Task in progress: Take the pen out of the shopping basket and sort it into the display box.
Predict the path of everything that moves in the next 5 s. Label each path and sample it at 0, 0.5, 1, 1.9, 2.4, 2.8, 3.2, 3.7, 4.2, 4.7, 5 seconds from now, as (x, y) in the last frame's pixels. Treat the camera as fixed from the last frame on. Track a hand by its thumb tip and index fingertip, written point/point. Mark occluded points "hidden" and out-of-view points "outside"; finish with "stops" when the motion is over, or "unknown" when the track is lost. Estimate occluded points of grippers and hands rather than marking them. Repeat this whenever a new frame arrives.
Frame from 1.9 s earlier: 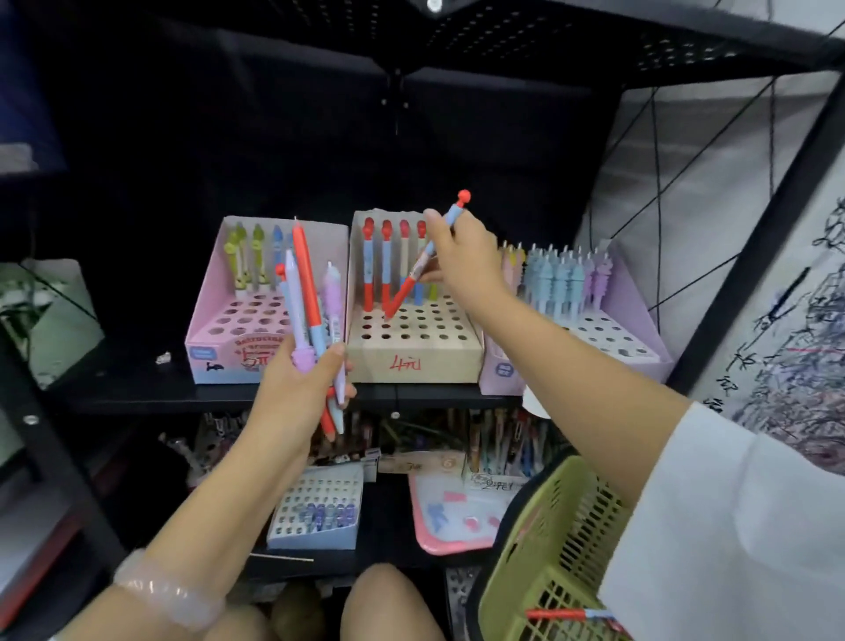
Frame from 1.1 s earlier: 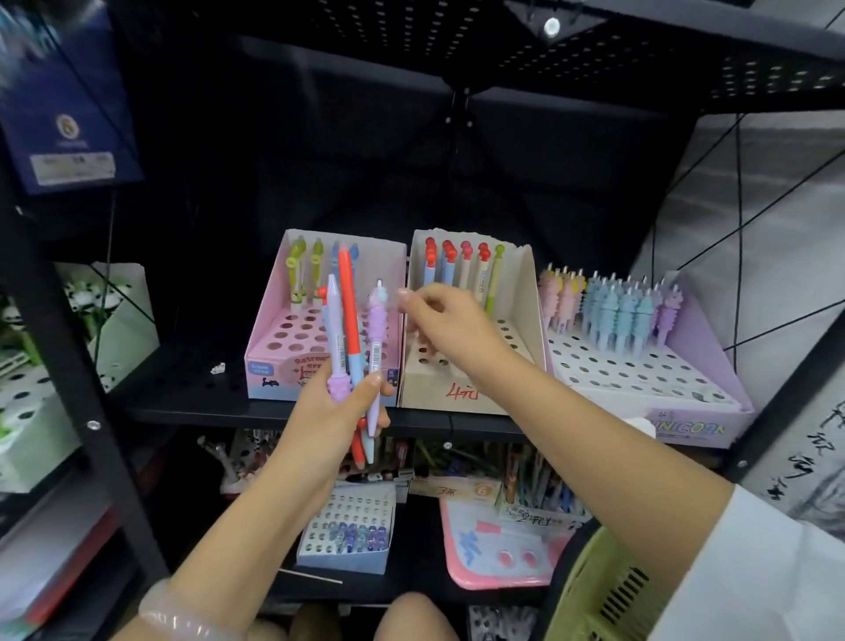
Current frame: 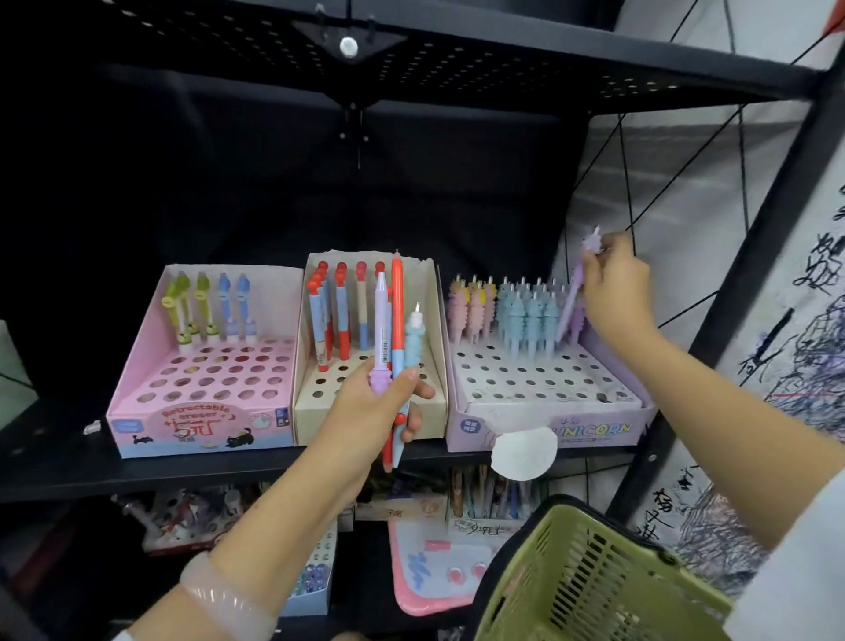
purple unicorn pen: (576, 284) (574, 317) (568, 324) stops
light blue unicorn pen: (411, 370) (437, 373) (433, 377) (538, 318) (522, 335) stops
red and blue ball-top pen: (397, 354) (423, 357) (416, 364) (424, 364) (412, 364) (395, 377) (372, 298) (343, 322) stops
red and blue ball-top pen: hidden hidden hidden (406, 384) (393, 381) (368, 379) (299, 388) (285, 389) (310, 388) (333, 321) (322, 335)
purple unicorn pen: (382, 344) (407, 350) (400, 352) (393, 360) (375, 357) (342, 357) (262, 361) (233, 365) (259, 363) (237, 373) (236, 387)
left hand: (411, 365)/(421, 377) (435, 371)/(449, 395) (434, 375)/(439, 381) (424, 380)/(436, 376) (408, 374)/(414, 377) (378, 366)/(393, 377) (299, 372)/(309, 377) (274, 377)/(291, 379) (301, 371)/(314, 378) (274, 384)/(271, 397) (240, 390)/(264, 393)
right hand: (587, 245)/(593, 245) (580, 291)/(586, 287) (463, 312)/(460, 320) (549, 269)/(549, 268) (519, 316)/(526, 291) (410, 362)/(402, 354) (362, 294)/(360, 300) (328, 336)/(333, 339) (286, 350)/(295, 374) (314, 307)/(317, 313) (300, 345)/(317, 360)

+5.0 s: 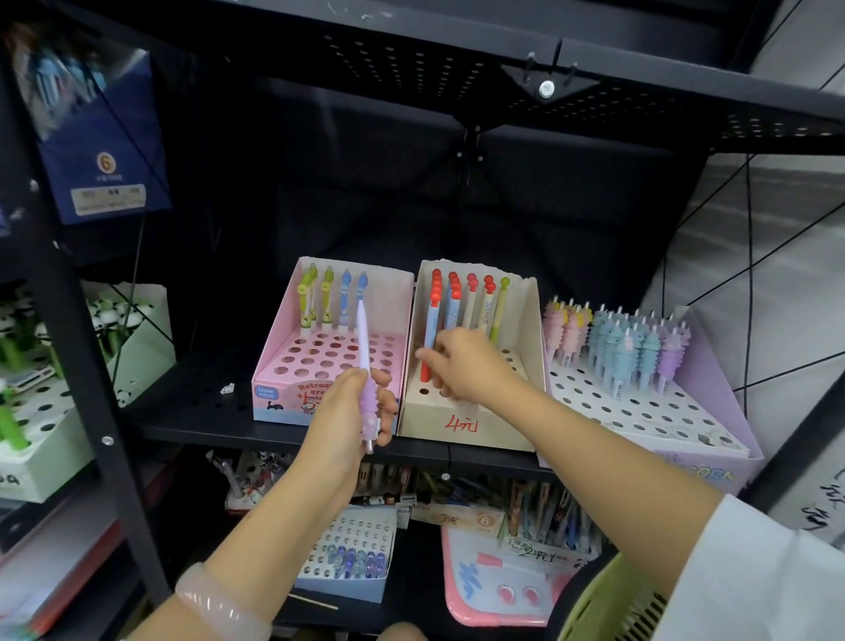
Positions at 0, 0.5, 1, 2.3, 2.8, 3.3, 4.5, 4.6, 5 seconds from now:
purple unicorn pen: (366, 373) (431, 394) (642, 320) (682, 364) stops
left hand: (366, 376)/(389, 381) (439, 366)/(445, 365) (525, 381)/(539, 367) (604, 426)/(636, 415) outside outside outside stops
right hand: (415, 343)/(427, 360) (444, 380)/(427, 365) (634, 320)/(655, 313) (701, 370)/(701, 351) outside outside outside outside outside

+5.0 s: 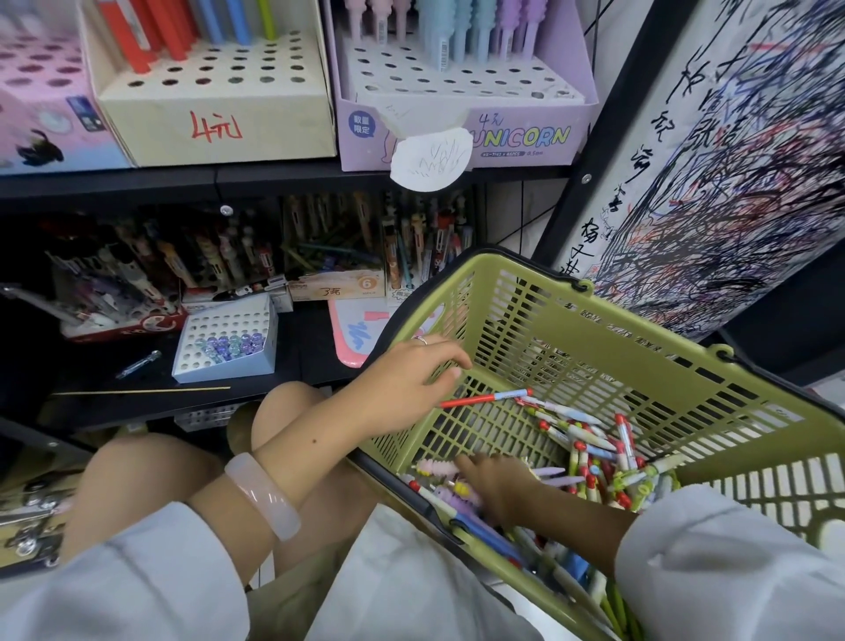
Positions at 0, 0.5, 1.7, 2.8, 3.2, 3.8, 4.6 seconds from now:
pink unicorn pen: hidden hidden (492, 240) outside outside outside hidden
pink unicorn pen: hidden (531, 368) (434, 279) (255, 34) (260, 33) (252, 33) outside
pink unicorn pen: hidden (540, 318) (445, 213) outside outside outside outside
purple unicorn pen with blue head: hidden hidden (457, 264) (293, 50) (297, 48) (292, 44) (293, 59)
purple unicorn pen: hidden hidden (414, 371) (283, 171) (286, 174) (278, 170) (279, 175)
light blue unicorn pen: hidden (521, 351) (413, 259) (230, 25) (236, 27) (229, 31) (235, 47)
left hand: (461, 363)/(474, 363) (478, 364)/(474, 328) (460, 280)/(460, 276) (297, 45)/(297, 33) (304, 58)/(305, 49) (304, 55)/(304, 50) (303, 77)/(294, 51)
right hand: (474, 498)/(459, 460) (502, 350)/(507, 341) (498, 204)/(487, 209) outside outside outside outside

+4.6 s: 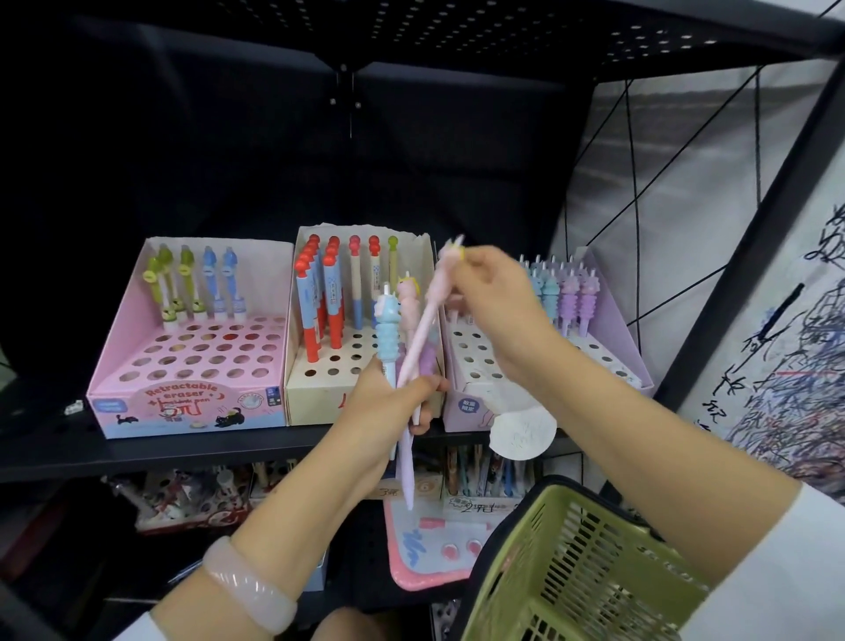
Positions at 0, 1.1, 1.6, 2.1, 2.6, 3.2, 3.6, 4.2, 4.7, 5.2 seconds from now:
pink unicorn pen: (429, 315) hidden (458, 300) stops
pink unicorn pen: (408, 324) (412, 347) (505, 260) (486, 291) (477, 301) stops
purple unicorn pen with blue head: (426, 367) (426, 373) (421, 376) (417, 376) (430, 373) (587, 283) (583, 288) (571, 309) (574, 312) (577, 315)
purple unicorn pen: (405, 449) (401, 452) (402, 443) (404, 444) (419, 442) (472, 425) (470, 407) (464, 398) (545, 297) (612, 289)
light blue unicorn pen: (388, 359) (389, 366) (383, 374) (382, 374) (397, 370) (465, 368) (466, 379) (454, 382) (447, 383) (451, 392)
left hand: (431, 377)/(429, 364) (430, 376)/(434, 368) (417, 369)/(426, 374) (417, 369)/(431, 371) (431, 362)/(442, 361) (483, 348)/(490, 359) (483, 366)/(495, 366) (468, 369)/(485, 366) (462, 366)/(473, 361) (452, 358)/(474, 367)
right hand: (445, 255)/(437, 264) (418, 274)/(417, 304) (521, 212)/(522, 228) (484, 265)/(490, 275) (436, 326)/(437, 352) (602, 245)/(603, 246) (592, 249)/(597, 248) (573, 282)/(582, 271) (566, 255)/(555, 267) (620, 251)/(626, 254)

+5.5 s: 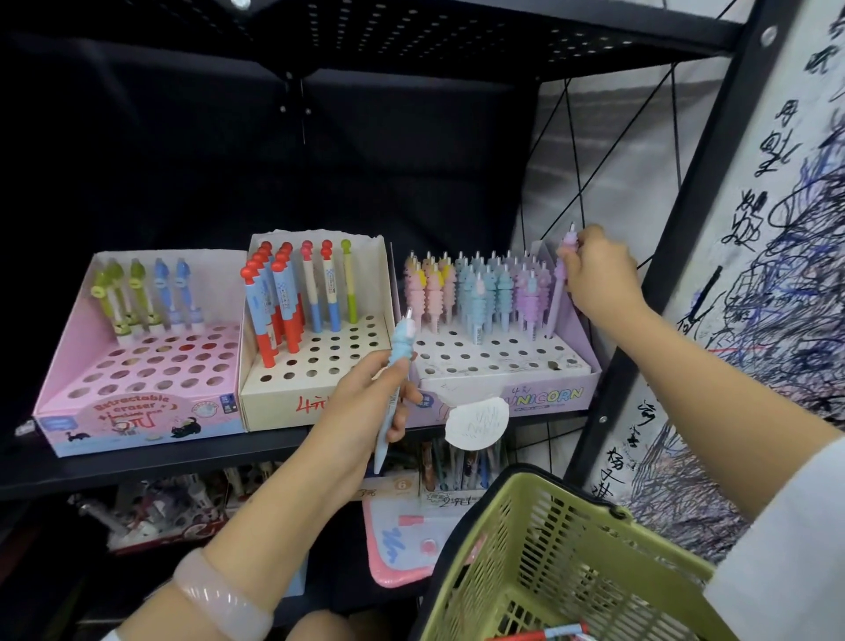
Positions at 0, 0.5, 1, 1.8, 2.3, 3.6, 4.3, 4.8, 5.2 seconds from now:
purple unicorn pen: (561, 280) (550, 300) (549, 304) stops
light blue unicorn pen: (395, 383) (399, 380) (460, 289) (505, 280) (506, 292) (494, 307) stops
left hand: (402, 357)/(420, 363) (405, 359)/(414, 357) (397, 340)/(401, 314) (366, 357)/(373, 320) (369, 367)/(375, 330) (472, 486)/(486, 461) (525, 622)/(543, 614) (517, 621)/(538, 618) (517, 620)/(541, 618)
right hand: (568, 243)/(580, 246) (548, 279)/(555, 263) (487, 252)/(477, 257) (511, 247)/(521, 251) (513, 259)/(522, 264) (540, 385)/(515, 373) outside outside (590, 636)/outside

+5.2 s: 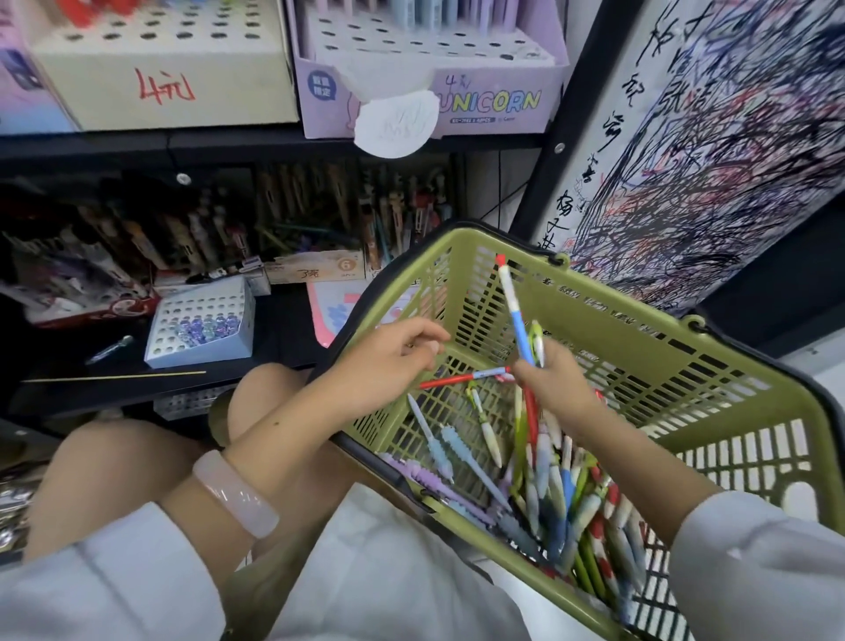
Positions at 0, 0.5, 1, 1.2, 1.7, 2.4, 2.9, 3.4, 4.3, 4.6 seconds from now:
white and blue pen with red top: (516, 321) (517, 254) (518, 248) (478, 239) (432, 239) (233, 230) outside outside hidden hidden
green and white character pen: (543, 377) (478, 356) (478, 353) (452, 368) (373, 294) (212, 250) (12, 81) outside outside outside
bunch of green, red and blue pens: (531, 423) (465, 359) (419, 328) (417, 341) (351, 300) (180, 243) outside outside outside outside
left hand: (437, 339)/(460, 334) (493, 381)/(502, 367) (437, 305)/(451, 295) (431, 302)/(436, 291) (397, 271)/(396, 290) (242, 220)/(240, 225) outside/(26, 39) outside outside outside
right hand: (511, 364)/(517, 365) (473, 275)/(470, 283) (472, 273)/(464, 291) (437, 275)/(432, 289) (404, 266)/(395, 247) (220, 179)/(215, 206) outside outside outside outside

